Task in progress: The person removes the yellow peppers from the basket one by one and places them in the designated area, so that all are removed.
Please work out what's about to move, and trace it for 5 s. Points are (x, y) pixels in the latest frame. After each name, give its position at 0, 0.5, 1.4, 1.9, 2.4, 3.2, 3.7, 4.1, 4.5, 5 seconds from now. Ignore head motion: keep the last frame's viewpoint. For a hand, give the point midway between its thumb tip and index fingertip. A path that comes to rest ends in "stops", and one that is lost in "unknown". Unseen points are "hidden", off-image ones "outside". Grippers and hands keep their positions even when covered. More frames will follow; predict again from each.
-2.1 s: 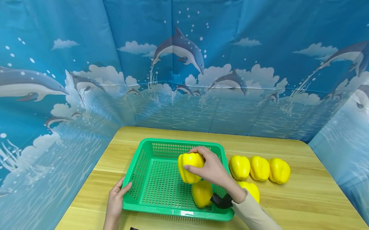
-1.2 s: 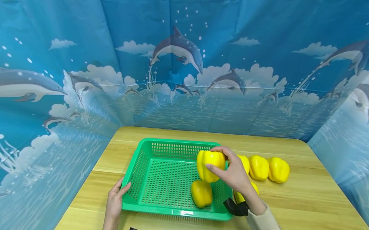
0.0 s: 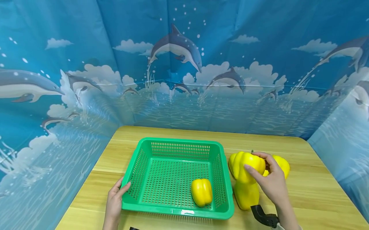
yellow bell pepper: (249, 167) (267, 174) (274, 189) (270, 191) (269, 191) (267, 190) stops
right hand: (255, 160) (273, 166) (278, 179) (274, 181) (272, 181) (272, 179) (272, 179) (273, 178) (273, 178) (276, 180)

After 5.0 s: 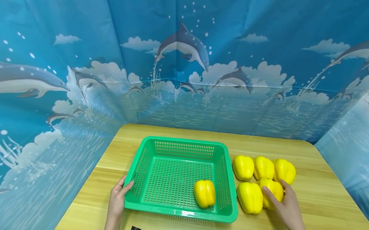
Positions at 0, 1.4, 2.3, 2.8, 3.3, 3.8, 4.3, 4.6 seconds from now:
right hand: (282, 184) (286, 176) (224, 172) (208, 180) (203, 185) (203, 188) stops

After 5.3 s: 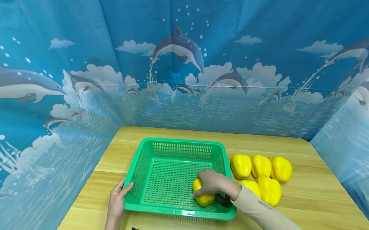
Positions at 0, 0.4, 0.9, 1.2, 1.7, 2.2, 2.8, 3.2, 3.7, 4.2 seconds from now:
yellow bell pepper: (204, 192) (203, 192) (201, 191) (200, 191) (199, 192) (199, 191) (195, 186) (192, 180) (197, 171) (206, 167)
right hand: (201, 188) (201, 187) (199, 188) (198, 188) (198, 190) (197, 188) (194, 182) (192, 176) (196, 165) (206, 160)

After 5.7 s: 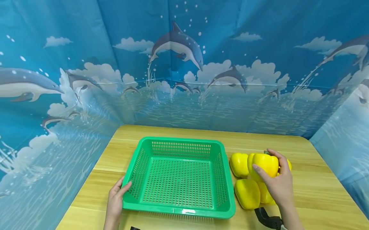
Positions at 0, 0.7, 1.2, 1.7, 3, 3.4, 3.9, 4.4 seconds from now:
yellow bell pepper: (264, 167) (290, 178) (297, 185) (295, 191) (291, 193) stops
right hand: (267, 157) (293, 168) (302, 175) (299, 179) (297, 183) stops

